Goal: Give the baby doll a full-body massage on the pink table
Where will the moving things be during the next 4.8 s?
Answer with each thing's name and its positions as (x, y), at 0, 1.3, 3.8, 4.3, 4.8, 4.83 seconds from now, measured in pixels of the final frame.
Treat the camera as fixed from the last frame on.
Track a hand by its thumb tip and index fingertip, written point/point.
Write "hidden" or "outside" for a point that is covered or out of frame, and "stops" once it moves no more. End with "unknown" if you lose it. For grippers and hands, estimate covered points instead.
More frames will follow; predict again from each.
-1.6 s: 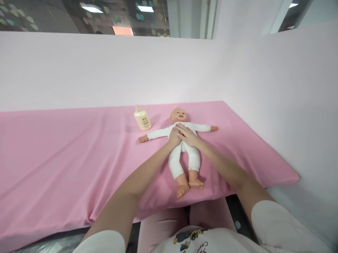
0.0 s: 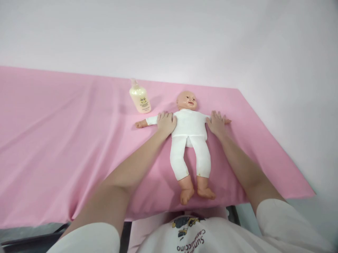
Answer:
left hand: (175, 117)/(174, 115) (177, 117)/(175, 113) (178, 120)/(171, 125) (178, 120)/(172, 125) (177, 118)/(169, 108) (177, 117)/(169, 107)
right hand: (207, 118)/(211, 111) (198, 121)/(195, 114) (208, 114)/(218, 105) unknown

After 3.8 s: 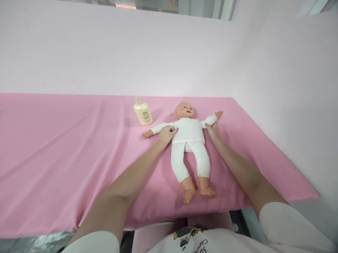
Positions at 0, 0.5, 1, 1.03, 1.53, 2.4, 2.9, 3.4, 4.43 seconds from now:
left hand: (177, 129)/(171, 134) (177, 130)/(172, 134) (177, 127)/(168, 119) (176, 127)/(168, 118) (164, 122)/(157, 119) (175, 127)/(182, 121) (162, 118)/(155, 112) (174, 125)/(175, 116) (165, 120)/(155, 111)

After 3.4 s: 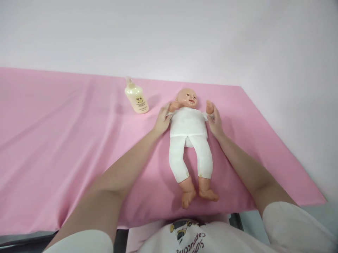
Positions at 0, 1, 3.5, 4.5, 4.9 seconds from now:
left hand: (174, 114)/(174, 105) (163, 109)/(151, 97) (162, 107)/(152, 97) (154, 105)/(151, 100) (174, 116)/(178, 108)
right hand: (207, 114)/(209, 103) (213, 113)/(224, 101) (216, 110)/(228, 99) (218, 113)/(226, 102) (202, 117)/(200, 109)

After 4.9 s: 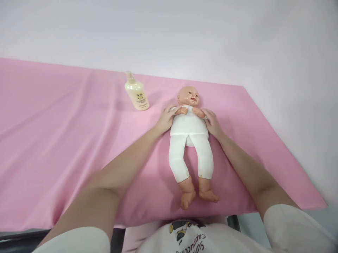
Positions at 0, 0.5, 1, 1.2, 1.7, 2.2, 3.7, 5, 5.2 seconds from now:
left hand: (175, 114)/(179, 106) (164, 106)/(159, 96) (163, 106)/(160, 97) (172, 113)/(177, 105) (169, 108)/(161, 96) (158, 103)/(155, 95) (159, 104)/(150, 95) (165, 107)/(157, 102) (165, 108)/(156, 102)
right hand: (204, 116)/(201, 108) (216, 111)/(225, 99) (216, 111)/(227, 99) (206, 115)/(206, 105) (212, 112)/(218, 102) (215, 111)/(224, 98) (216, 114)/(226, 102) (215, 112)/(227, 105) (214, 113)/(226, 106)

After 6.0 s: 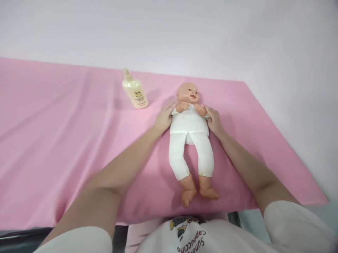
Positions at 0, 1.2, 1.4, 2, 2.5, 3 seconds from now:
right hand: (208, 116)/(202, 104) (223, 109)/(231, 104) (223, 109)/(234, 101) (208, 112)/(209, 101) (207, 113)/(207, 101) (222, 110)/(232, 103)

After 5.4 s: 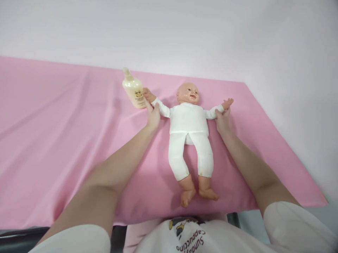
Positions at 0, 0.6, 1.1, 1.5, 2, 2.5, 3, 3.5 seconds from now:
left hand: (156, 100)/(153, 94) (174, 112)/(180, 105) (171, 108)/(167, 96) (163, 103)/(158, 99) (164, 103)/(159, 98) (173, 113)/(179, 105) (173, 110)/(169, 98) (161, 103)/(154, 95)

